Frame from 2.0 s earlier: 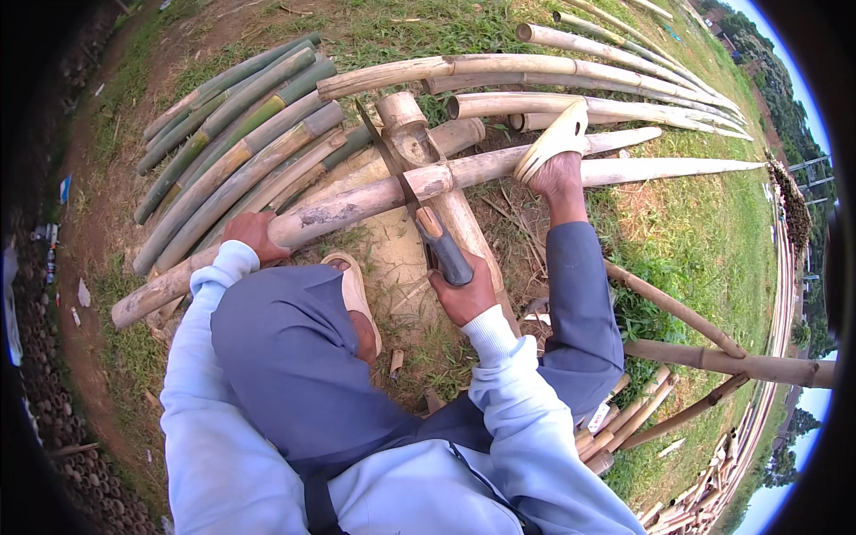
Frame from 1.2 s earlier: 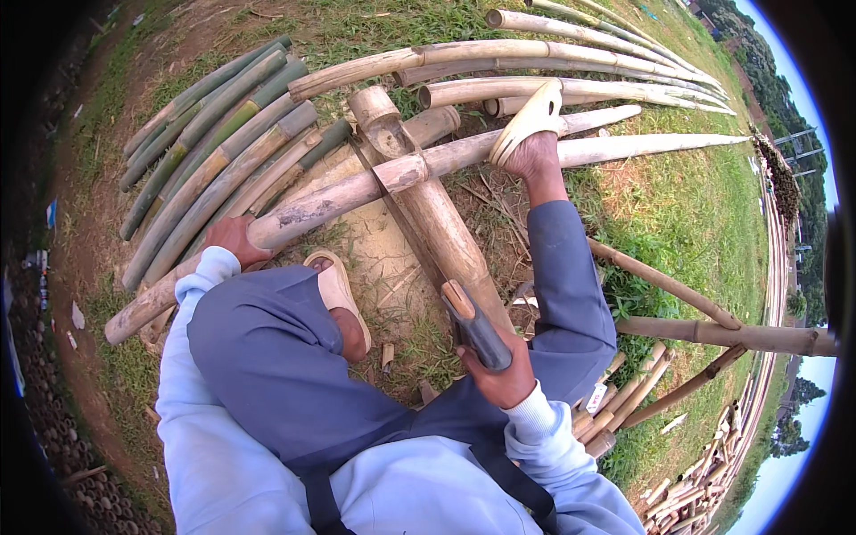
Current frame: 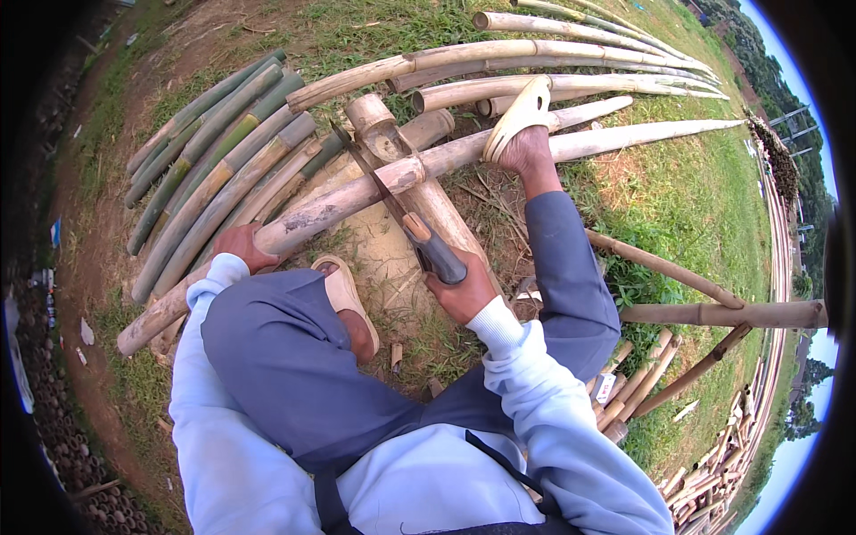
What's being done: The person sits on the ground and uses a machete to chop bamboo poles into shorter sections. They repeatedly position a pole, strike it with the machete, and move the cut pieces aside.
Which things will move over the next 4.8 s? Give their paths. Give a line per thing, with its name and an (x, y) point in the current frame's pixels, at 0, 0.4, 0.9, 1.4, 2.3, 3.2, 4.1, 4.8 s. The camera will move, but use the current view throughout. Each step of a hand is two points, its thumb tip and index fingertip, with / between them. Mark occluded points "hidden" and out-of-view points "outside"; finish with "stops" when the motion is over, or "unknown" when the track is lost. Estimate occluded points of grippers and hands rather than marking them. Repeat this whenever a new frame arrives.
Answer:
hand saw: (399, 211) (423, 253) (458, 307) (427, 257) (437, 277) (407, 224) (452, 293) (498, 250)
short grey bamboo section: (261, 243) (265, 252) (261, 253) (260, 247) (265, 251) (268, 250) (243, 267) (191, 179)
left hand: (274, 260)/(259, 226) (276, 264)/(262, 231) (269, 268)/(256, 237) (270, 262)/(258, 232) (269, 269)/(257, 243) (277, 267)/(266, 234) (254, 280)/(241, 253) (211, 184)/(193, 152)
right hand: (432, 280)/(437, 266) (465, 324)/(468, 306) (497, 391)/(495, 369) (460, 332)/(461, 316) (470, 354)/(469, 339) (440, 298)/(444, 290) (486, 367)/(488, 355) (544, 380)/(550, 373)

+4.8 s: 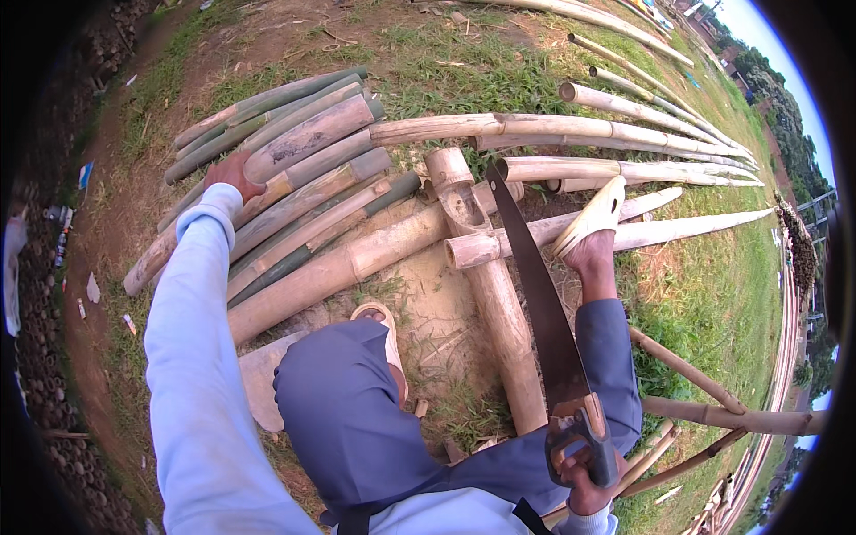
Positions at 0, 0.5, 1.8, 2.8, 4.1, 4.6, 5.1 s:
hand saw: (555, 341) (662, 336) (656, 373) (595, 325) (609, 305) stops
long pale bamboo pole: (551, 229) (551, 229) (551, 229) (601, 220) (426, 258) (411, 265) (401, 281)
short grey bamboo section: (243, 177) (256, 155) stops
left hand: (268, 193)/(254, 152) (294, 245)/(291, 245) (381, 320)/(381, 273) (495, 251)/(485, 220) (243, 324)/(238, 283) (255, 342)/(249, 304) (256, 363)/(249, 328)
right hand: (570, 466)/(576, 460) (633, 465)/(645, 451) (639, 428)/(648, 418) (556, 363)/(567, 349) (629, 309)/(631, 282) (621, 315)/(613, 292) (597, 324)/(587, 302)

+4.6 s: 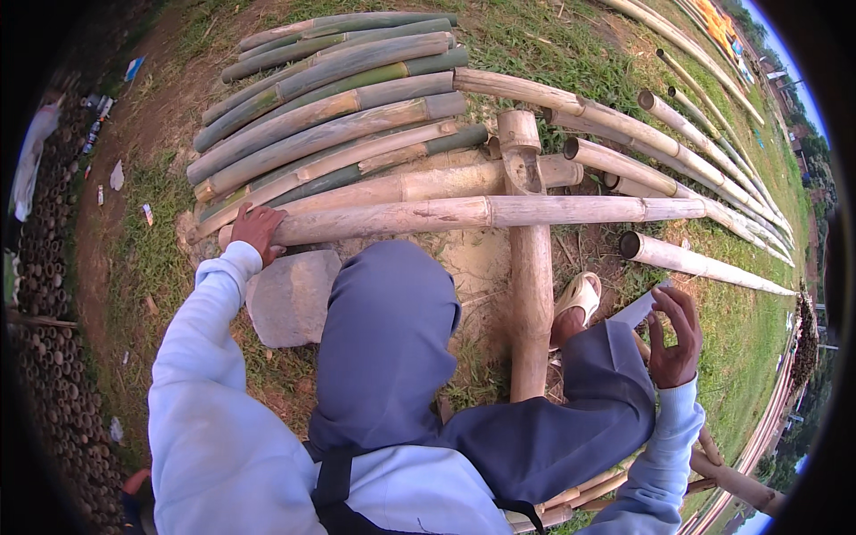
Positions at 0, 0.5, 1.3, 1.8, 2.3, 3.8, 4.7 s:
hand saw: (635, 312) (635, 312) (635, 312) (635, 312) (635, 312) (611, 321) (620, 324)
long pale bamboo pole: (461, 211) (446, 225) (463, 228) (463, 228) (463, 228) (568, 186) (518, 198)
thin bamboo stick: (328, 165) (328, 165) (332, 174) (378, 154) (362, 219) (421, 206) (400, 212)
left hand: (276, 251)/(281, 211) (271, 274)/(274, 236) (323, 188)/(318, 165) (338, 182)/(347, 151) (361, 231)/(370, 197) (394, 230)/(397, 185) (401, 238)/(407, 198)
right hand: (655, 318)/(656, 292) (634, 318)/(632, 292) (627, 335)/(624, 306) (629, 323)/(625, 294) (634, 326)/(628, 298) (567, 356)/(577, 353) (578, 352)/(586, 348)

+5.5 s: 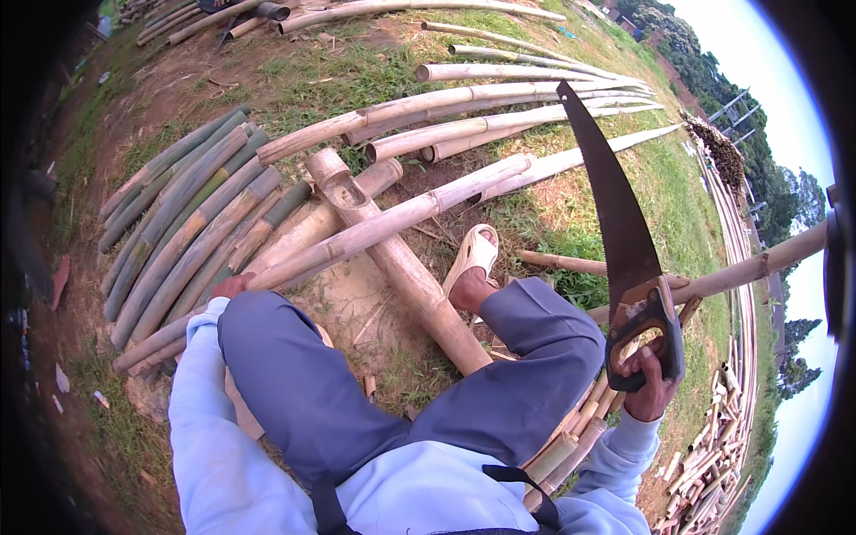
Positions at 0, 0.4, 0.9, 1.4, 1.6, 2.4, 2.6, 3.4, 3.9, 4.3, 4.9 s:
hand saw: (626, 241) (425, 287) (394, 311) (383, 274) (397, 292) (374, 271) (414, 334) (364, 263) stops
long pale bamboo pole: (368, 231) (350, 239) (357, 245) stops
thin bamboo stick: (251, 285) (241, 286) (245, 297) (233, 306) (241, 305) (247, 297) stops
left hand: (255, 291)/(253, 274) (250, 288)/(249, 272) (259, 316)/(253, 282) (265, 311)/(259, 280) (262, 317)/(254, 286) (259, 318)/(251, 283) stops
right hand: (647, 347)/(649, 328) (474, 381)/(480, 355) (426, 390)/(435, 375) (408, 347)/(417, 349) (430, 371)/(438, 369) (406, 344)/(408, 332) (440, 392)/(434, 367) (397, 334)/(399, 324) stops

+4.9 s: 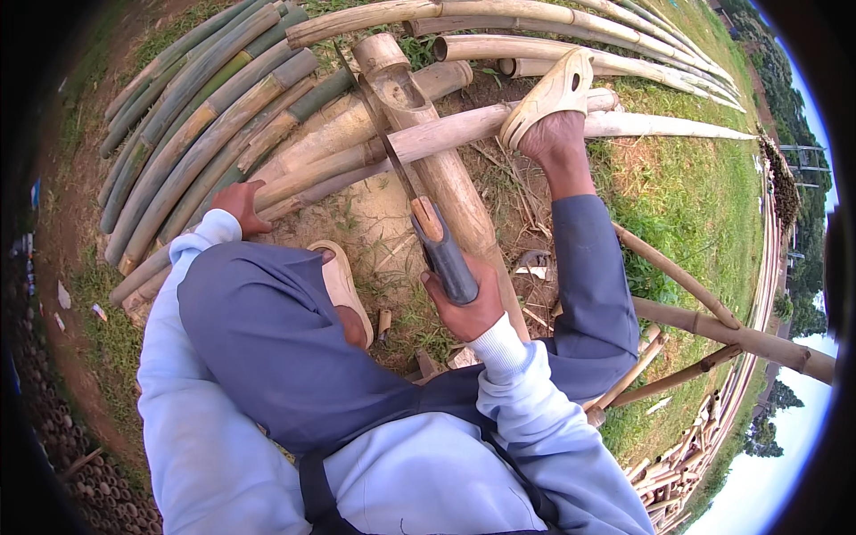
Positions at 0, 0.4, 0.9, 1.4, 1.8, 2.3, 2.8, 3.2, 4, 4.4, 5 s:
hand saw: (407, 187) (423, 216) (432, 242) (448, 278) (463, 301) (428, 226) (431, 222) (416, 214) (419, 208) (420, 227) (417, 221)
long pale bamboo pole: (401, 147) (401, 147) (401, 147) (401, 147) (401, 147) (401, 147) (401, 147) (359, 158) (353, 162) (373, 147) (360, 149)
thin bamboo stick: (253, 201) (253, 201) (252, 206) (250, 207) (251, 207) (248, 204) (221, 213) (218, 208) (255, 168) stops
left hand: (264, 226)/(260, 183) (264, 229)/(260, 184) (263, 231)/(259, 188) (264, 234)/(259, 190) (262, 234)/(257, 190) (268, 232)/(260, 184) (269, 224)/(253, 175) (267, 208)/(255, 183) (273, 225)/(260, 188) (261, 228)/(249, 187) (257, 215)/(245, 181)
right hand: (432, 293)/(436, 275) (443, 317)/(446, 304) (455, 338)/(454, 317) (469, 372)/(468, 343) (477, 394)/(475, 369) (450, 320)/(454, 310) (453, 321)/(459, 313) (439, 314)/(453, 315) (444, 314)/(449, 301) (436, 317)/(442, 297) (431, 321)/(432, 301)

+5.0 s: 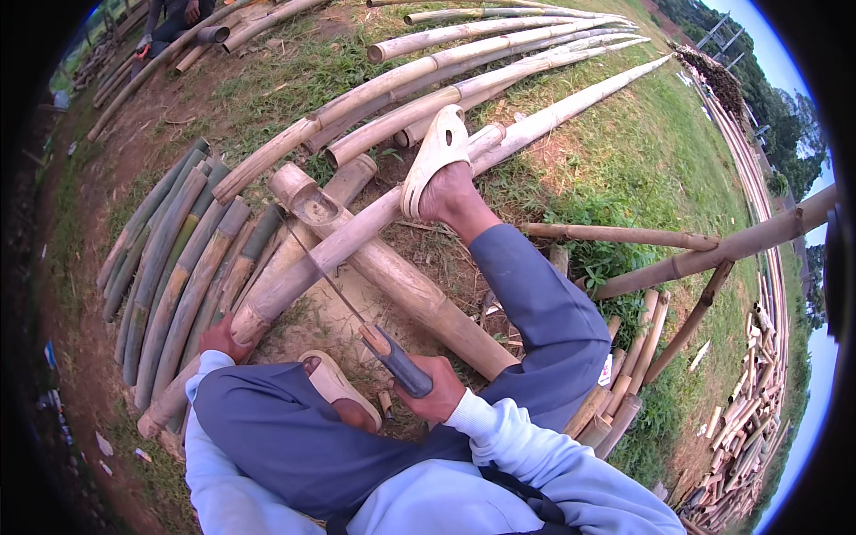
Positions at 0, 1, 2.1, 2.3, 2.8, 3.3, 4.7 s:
hand saw: (354, 310) (351, 297) (389, 336) (368, 308) (370, 307) (351, 285) (353, 305)
long pale bamboo pole: (321, 259) (308, 268) (300, 274) (305, 269) (311, 263) (310, 260) (310, 274)
right hand: (395, 385)/(392, 369) (399, 373)/(402, 360) (431, 406)/(424, 386) (419, 386)/(416, 372) (422, 386)/(422, 374) (403, 365)/(404, 353) (401, 378)/(404, 366)

